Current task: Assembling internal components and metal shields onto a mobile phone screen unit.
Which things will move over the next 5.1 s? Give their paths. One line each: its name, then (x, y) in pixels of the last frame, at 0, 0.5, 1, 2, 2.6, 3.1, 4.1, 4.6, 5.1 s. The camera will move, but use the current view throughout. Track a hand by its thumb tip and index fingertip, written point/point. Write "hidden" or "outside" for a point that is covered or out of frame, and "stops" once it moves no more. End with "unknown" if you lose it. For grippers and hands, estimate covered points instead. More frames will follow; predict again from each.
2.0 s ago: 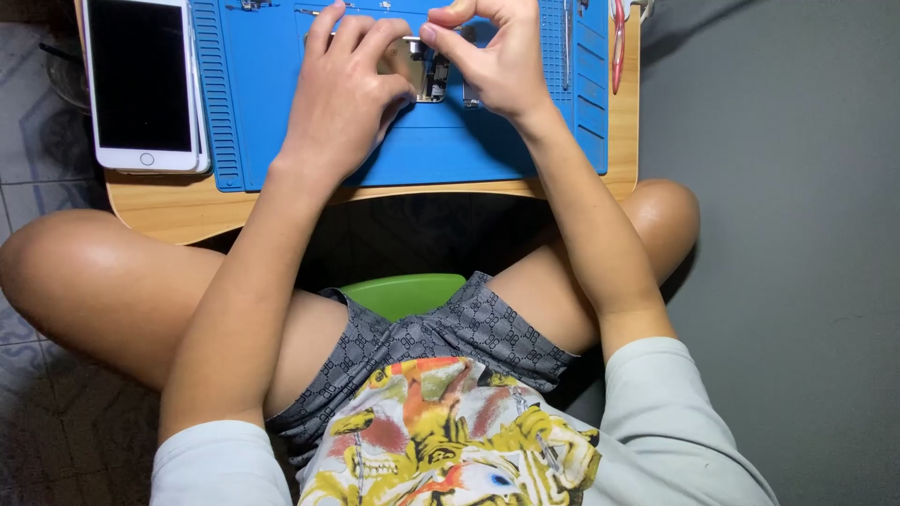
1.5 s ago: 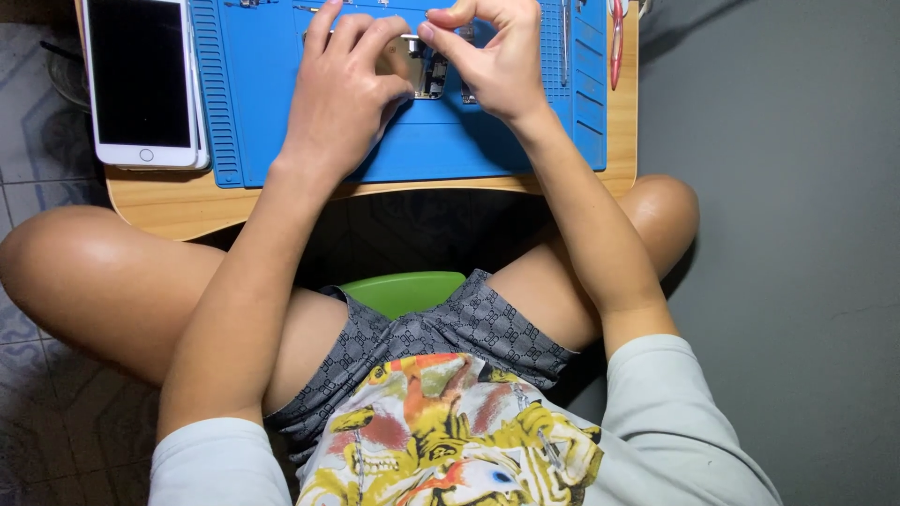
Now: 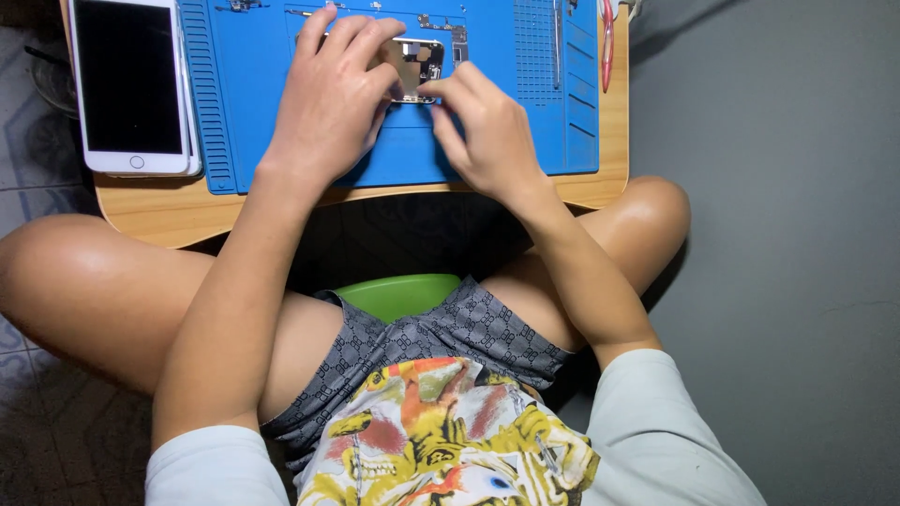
blue precision screwdriver: hidden hidden hidden (416, 106) hidden hidden hidden hidden outside
left hand: (386, 86)/(385, 91) (371, 83)/(383, 65) (375, 90)/(385, 47) (370, 85)/(378, 76) (390, 85)/(387, 91) (392, 82)/(386, 95) (387, 89)/(389, 93) (383, 90)/(389, 99) (386, 96)/(387, 102)
right hand: (435, 105)/(422, 92) (420, 111)/(417, 101) (419, 114)/(409, 104) (421, 115)/(410, 98) (424, 117)/(418, 97) (431, 121)/(413, 98) unknown

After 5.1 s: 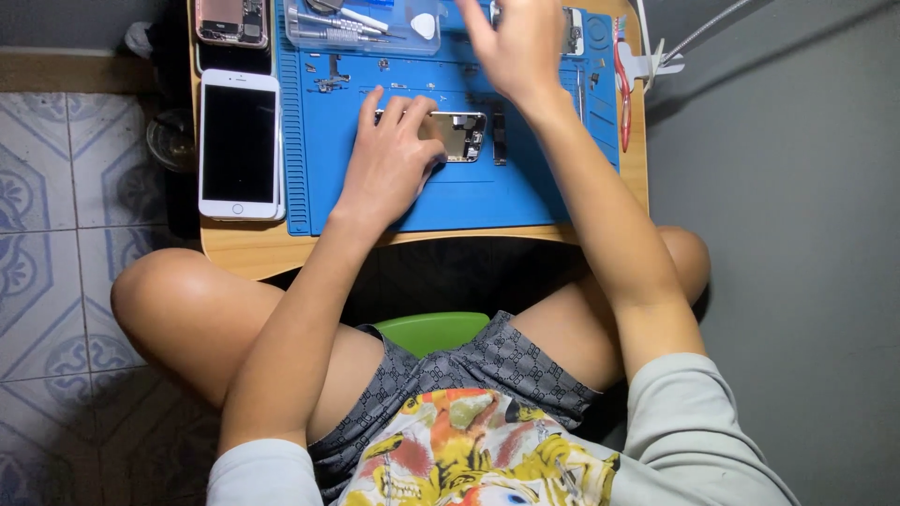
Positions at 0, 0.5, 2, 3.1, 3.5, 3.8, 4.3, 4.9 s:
metal tweezers: (581, 98) (582, 98) (518, 21) (504, 21) (512, 23) (549, 63) (519, 165) (529, 164)
right hand: outside (570, 101)/(579, 88) (489, 21)/(487, 29) (476, 22)/(476, 26) (484, 25)/(481, 30) (520, 59)/(515, 64) (496, 162)/(495, 167) (511, 161)/(503, 165)

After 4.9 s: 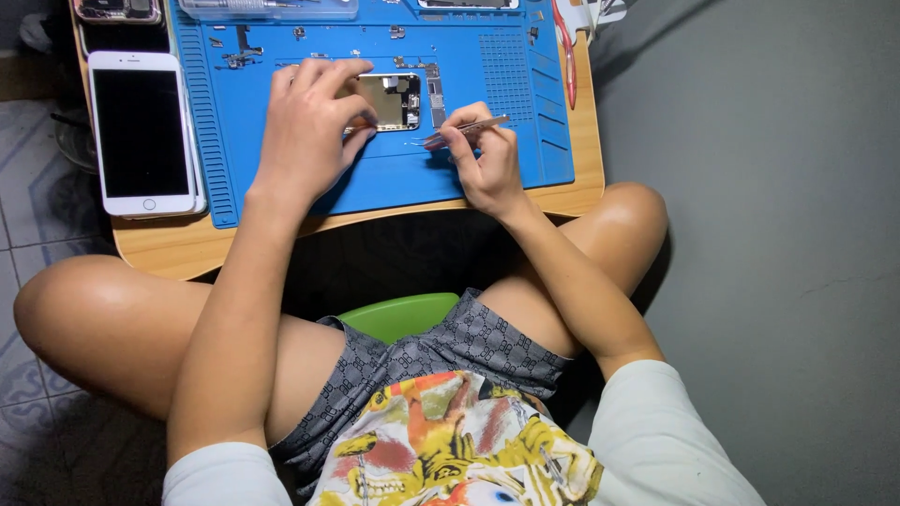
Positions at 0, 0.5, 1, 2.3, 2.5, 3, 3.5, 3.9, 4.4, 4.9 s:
metal tweezers: (465, 129) (442, 135) (468, 124) (449, 139) stops
right hand: (448, 128)/(442, 135) (426, 135)/(426, 135) (449, 125)/(440, 137) (426, 143)/(427, 138) stops

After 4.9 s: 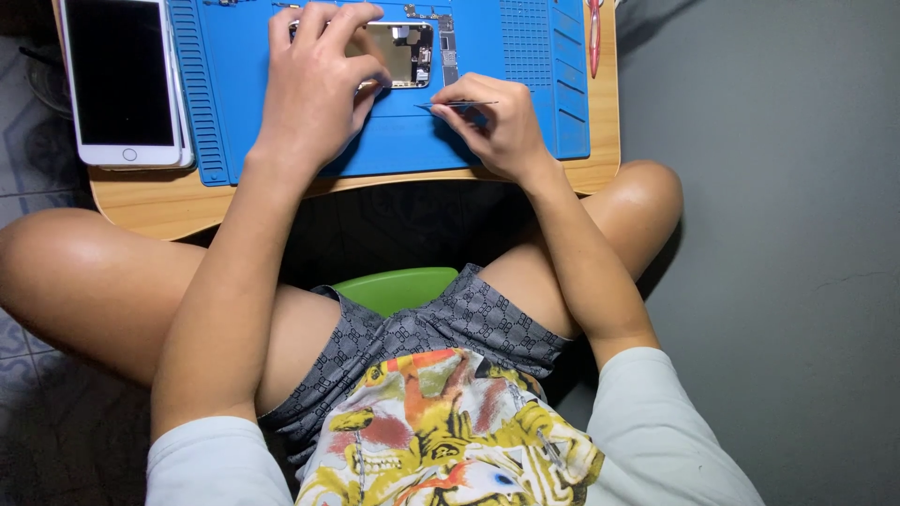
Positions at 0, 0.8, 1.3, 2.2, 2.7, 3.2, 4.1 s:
metal tweezers: (458, 104) (460, 98) (459, 98) (437, 93) stops
right hand: (433, 107)/(434, 105) (435, 103)/(436, 98) (433, 102)/(436, 99) (412, 92)/(412, 87) stops

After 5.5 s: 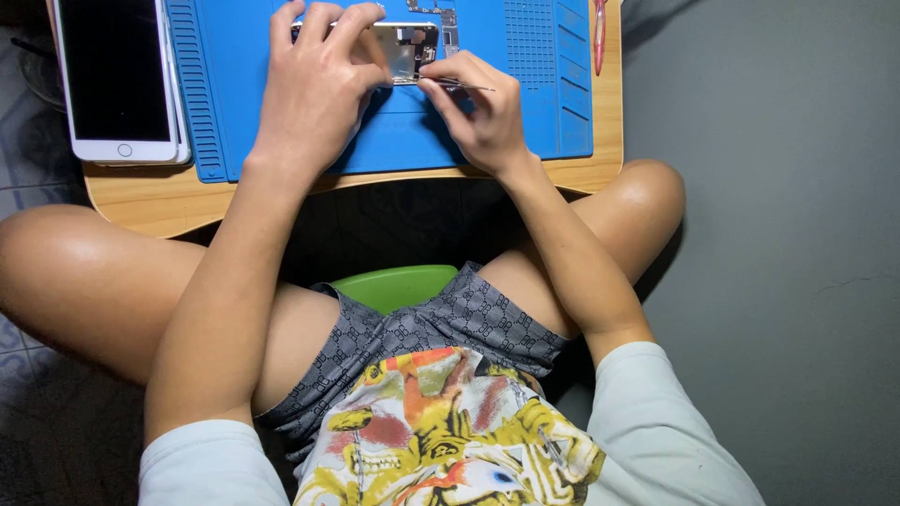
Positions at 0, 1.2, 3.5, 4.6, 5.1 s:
metal tweezers: (451, 84) (552, 1) hidden (549, 21) (549, 21)
right hand: (423, 83)/(422, 77) (552, 2)/outside outside (411, 81)/(433, 38) (402, 64)/(430, 25)

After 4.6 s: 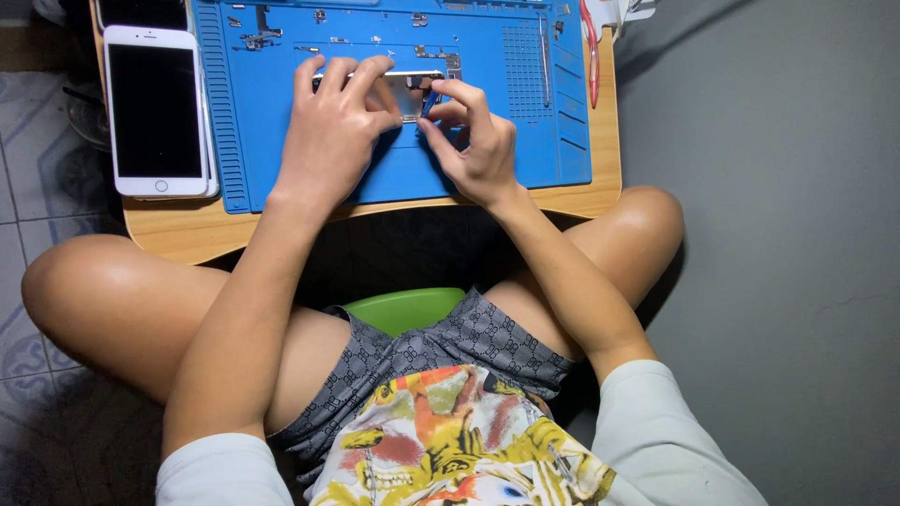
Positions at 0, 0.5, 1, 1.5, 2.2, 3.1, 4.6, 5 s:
blue precision screwdriver: (429, 101) (423, 90) (420, 91) (420, 91) (413, 90) (406, 92) (401, 83) (400, 84)
right hand: (420, 121)/(439, 85) (411, 107)/(436, 73) (409, 108)/(433, 76) (408, 108)/(431, 76) (408, 106)/(420, 72) (409, 64)/(412, 60) (396, 56)/(397, 51) (396, 57)/(398, 51)

